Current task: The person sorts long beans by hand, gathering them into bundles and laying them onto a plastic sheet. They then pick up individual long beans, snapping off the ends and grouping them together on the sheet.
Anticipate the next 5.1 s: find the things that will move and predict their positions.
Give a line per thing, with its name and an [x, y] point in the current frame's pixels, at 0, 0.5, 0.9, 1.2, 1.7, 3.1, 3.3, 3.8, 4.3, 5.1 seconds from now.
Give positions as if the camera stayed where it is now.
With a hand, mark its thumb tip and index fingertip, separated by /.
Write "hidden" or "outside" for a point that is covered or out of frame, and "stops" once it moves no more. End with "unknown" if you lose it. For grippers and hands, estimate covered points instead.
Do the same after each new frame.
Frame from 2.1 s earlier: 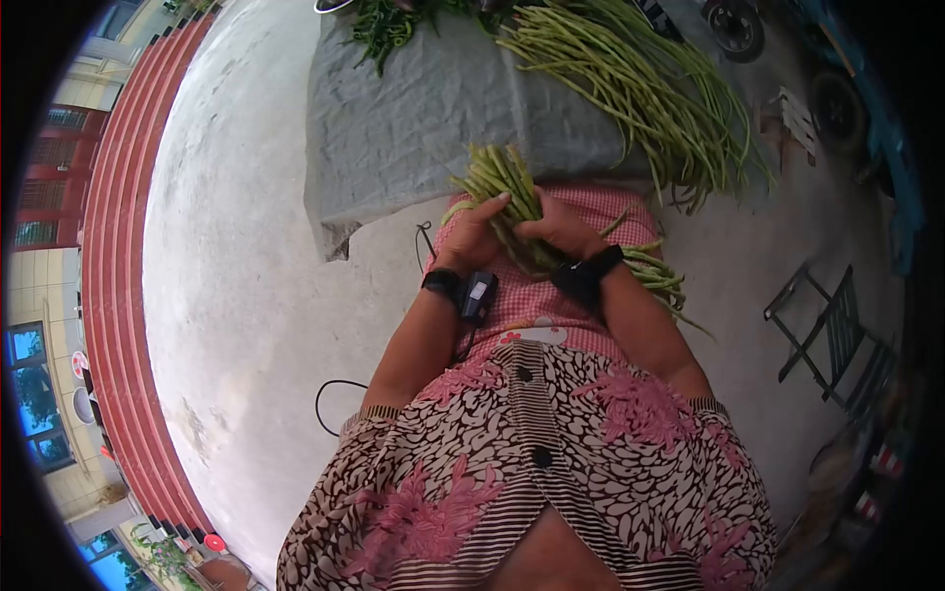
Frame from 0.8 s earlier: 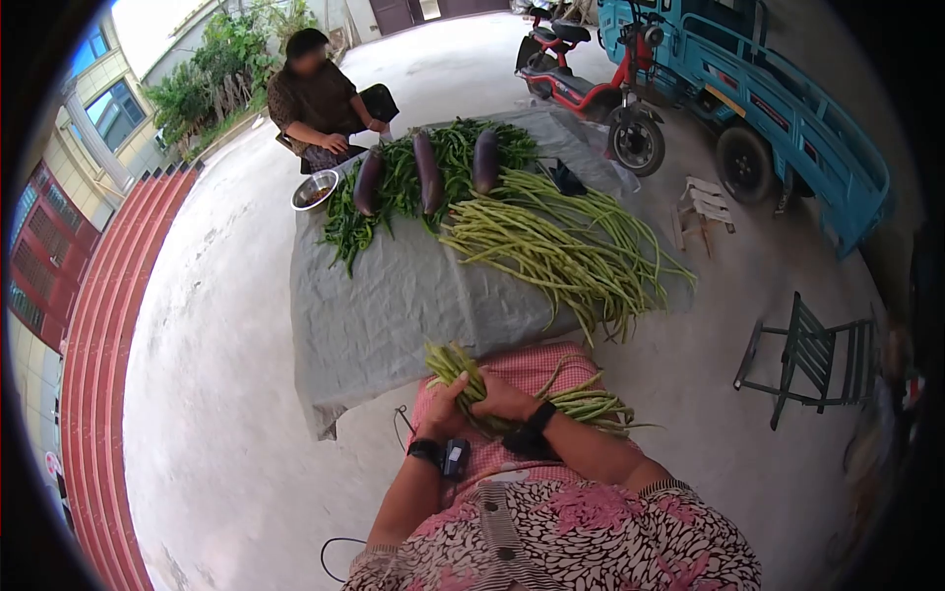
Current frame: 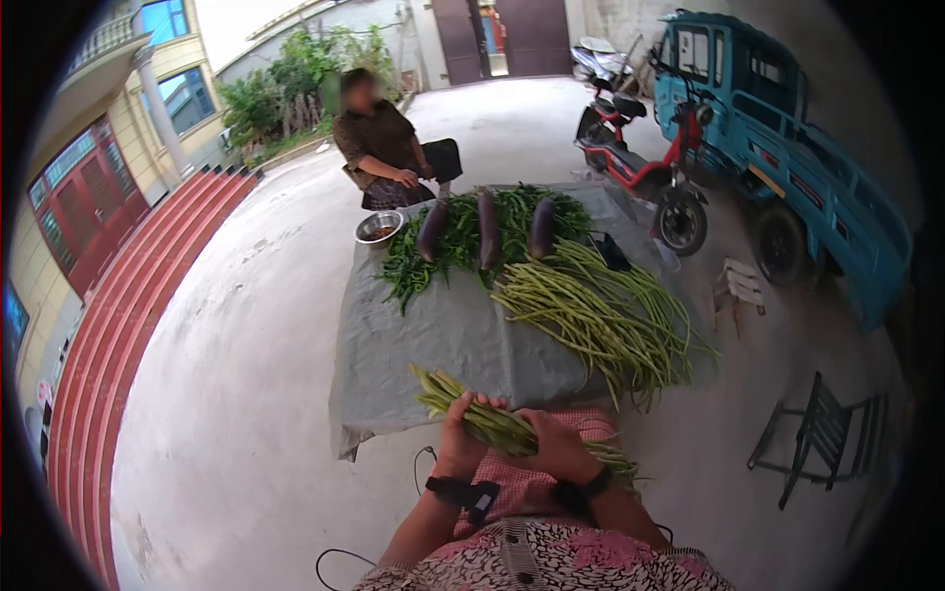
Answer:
bunch of green long beans: [502, 428] [249, 414] [202, 383] [220, 407] [238, 423] [540, 444] [537, 450] [531, 449] [527, 455] [529, 457]
left hand: [466, 394]/[481, 401] [131, 411]/[146, 410] [132, 346]/[138, 333] [125, 361]/[131, 349] [219, 380]/[220, 370] [562, 433]/[559, 413] [556, 439]/[555, 428] [536, 422]/[526, 417] [537, 420]/[530, 416] [545, 426]/[543, 424]
right hand: [506, 460]/[519, 413] [535, 442]/[546, 413] [533, 446]/[538, 423] [538, 449]/[540, 430] [531, 442]/[531, 428] [581, 410]/[560, 409] [581, 410]/[565, 409] [572, 413]/[560, 415] stops

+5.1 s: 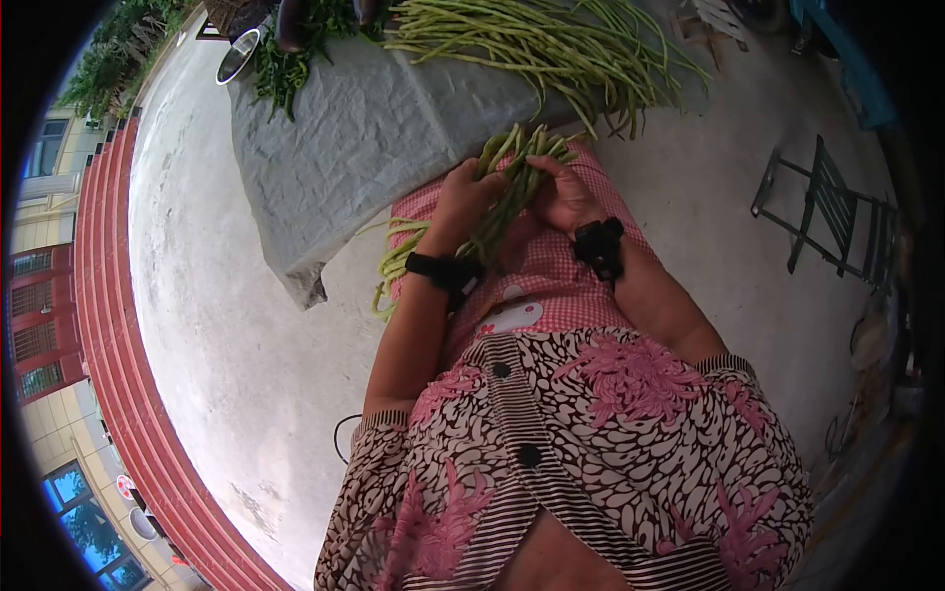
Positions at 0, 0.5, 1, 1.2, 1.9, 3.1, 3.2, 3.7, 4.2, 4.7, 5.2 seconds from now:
bunch of green long beans: [495, 225] [490, 224] [494, 224] [494, 221] [496, 224] [485, 229] [475, 233] [496, 224] stops
left hand: [501, 177]/[499, 175] [482, 166]/[483, 162] [511, 182]/[509, 177] [492, 160]/[489, 166] [524, 186]/[523, 176] [455, 147]/[460, 150] [428, 139]/[429, 145] [516, 181]/[499, 163] [501, 172]/[492, 156] [511, 179]/[497, 163] [492, 169]/[479, 161]

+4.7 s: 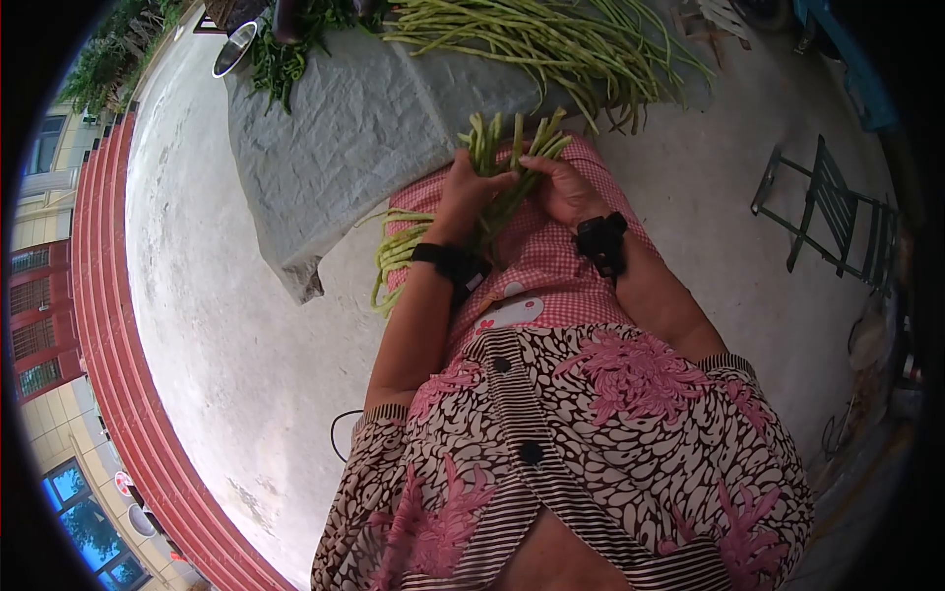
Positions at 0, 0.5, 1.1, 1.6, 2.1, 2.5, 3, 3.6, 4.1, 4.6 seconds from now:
left hand: [511, 172]/[497, 157] [492, 162]/[479, 154] [491, 161]/[483, 148] [513, 175]/[494, 156] [490, 164]/[473, 155] [515, 175]/[495, 156] [489, 159]/[478, 148] [516, 178]/[502, 155] [503, 175]/[490, 155] [524, 171]/[505, 150]

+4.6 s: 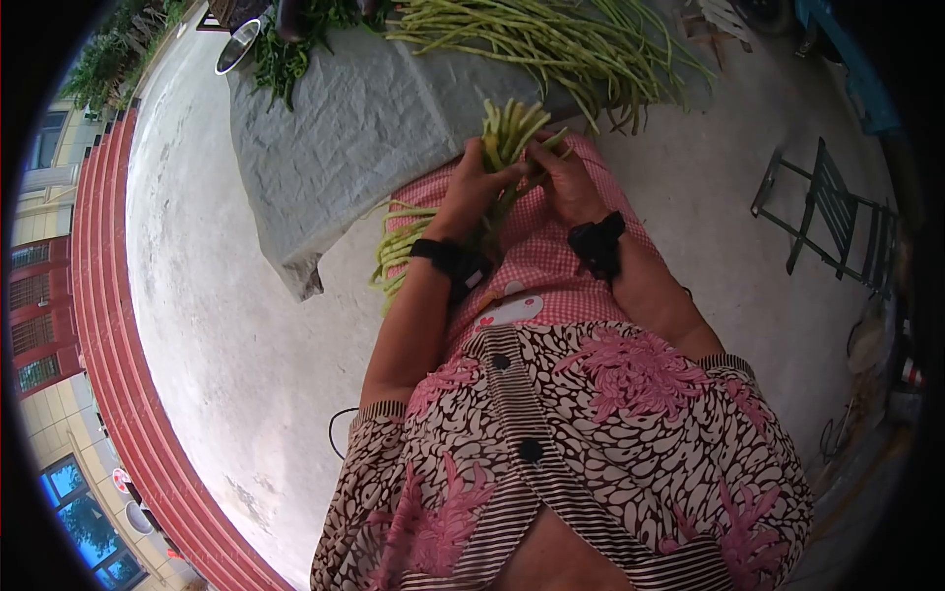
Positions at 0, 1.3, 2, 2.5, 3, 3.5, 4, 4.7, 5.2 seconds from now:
bunch of green long beans: [495, 210] [493, 166] [403, 256] [486, 196] [526, 208] [522, 202] [544, 185] [557, 200] [439, 92]
left hand: [525, 170]/[506, 149] [511, 196]/[495, 153] [408, 299]/[470, 240] [453, 307]/[477, 263] [404, 323]/[410, 294] [317, 347]/[314, 344] [373, 261]/[367, 198] [593, 183]/[600, 134] [410, 22]/[435, 17]
right hand: [536, 143]/[521, 137] [492, 137]/[479, 113] [403, 238]/[394, 183] [594, 51]/[584, 35] [656, 108]/[650, 107] [657, 125]/[650, 126] [653, 103]/[648, 101] [546, 117]/[550, 71] [531, 207]/[482, 125]

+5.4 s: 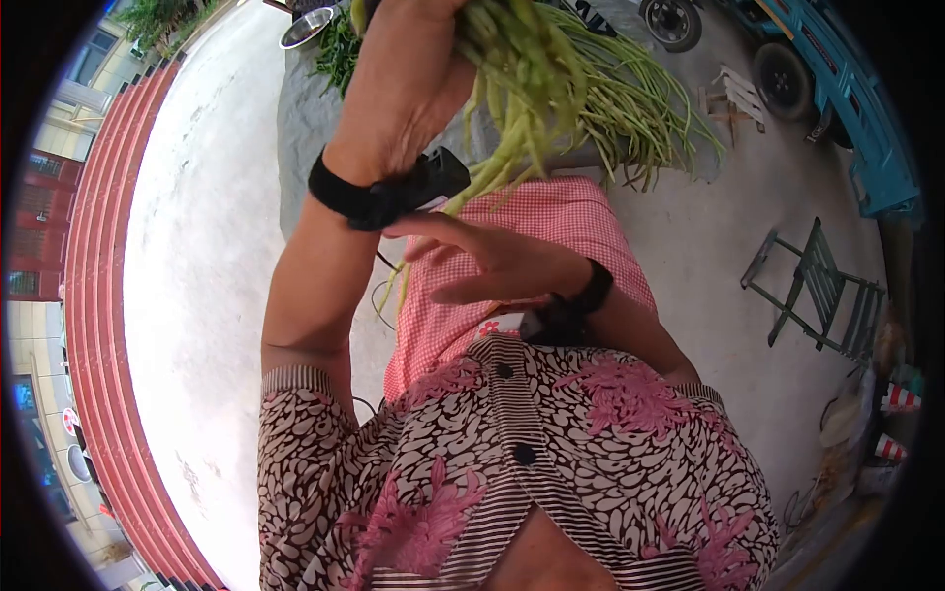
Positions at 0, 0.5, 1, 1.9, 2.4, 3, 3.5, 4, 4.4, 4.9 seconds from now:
bunch of green long beans: [524, 81] [544, 92] [504, 229] [485, 233] [485, 237] [488, 240] [482, 240] [490, 241] [490, 240] [482, 239]
left hand: outside [438, 25]/[479, 26] [457, 198]/[474, 196] [456, 205]/[467, 182] [458, 213]/[466, 188] [455, 204]/[468, 187] [458, 205]/[472, 188] [459, 211]/[471, 180] [462, 213]/[475, 191] [461, 215]/[475, 194]
right hand: [436, 289]/[402, 262] [632, 131]/[640, 90] [598, 306]/[606, 312] [482, 177]/[486, 179] [465, 201]/[476, 193] [497, 155]/[496, 155] [466, 204]/[467, 187] [481, 171]/[483, 171] [473, 190]/[474, 187] [472, 196]/[474, 186]

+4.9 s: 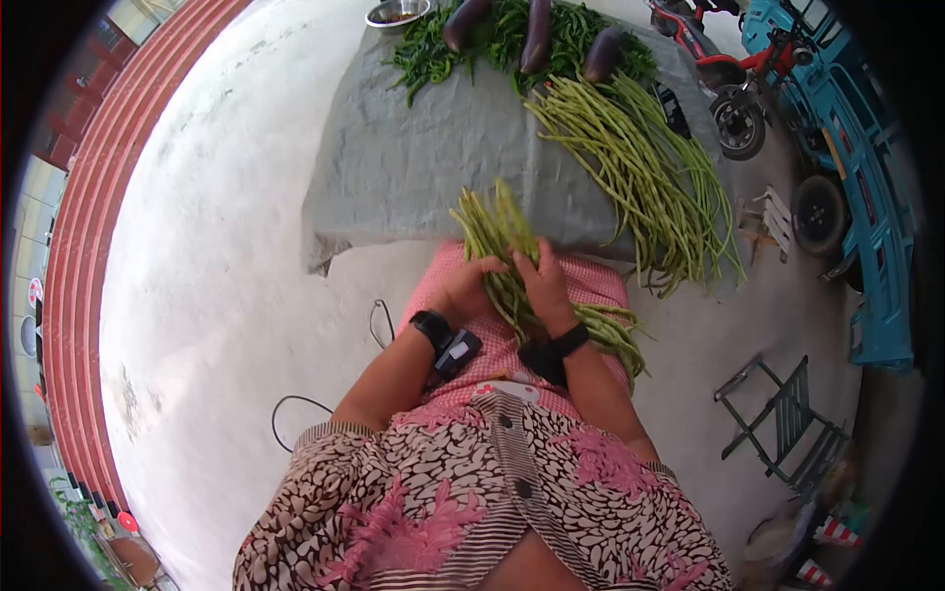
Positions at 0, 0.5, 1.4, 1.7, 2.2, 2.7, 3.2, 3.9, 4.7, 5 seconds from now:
left hand: [502, 268]/[519, 252] [504, 266]/[522, 263] [511, 272]/[528, 262] [513, 267]/[528, 244] [512, 268]/[528, 240] [513, 265]/[525, 233] [515, 269]/[533, 253] [499, 235]/[527, 237] [507, 240]/[530, 241] [514, 258]/[509, 251]
right hand: [519, 256]/[522, 246] [511, 260]/[523, 249] [516, 255]/[526, 243] [524, 252]/[527, 240] [525, 252]/[523, 240] [542, 249]/[540, 241] [523, 257]/[515, 244] [509, 244]/[509, 233] [506, 260]/[505, 242] [511, 270]/[506, 246]

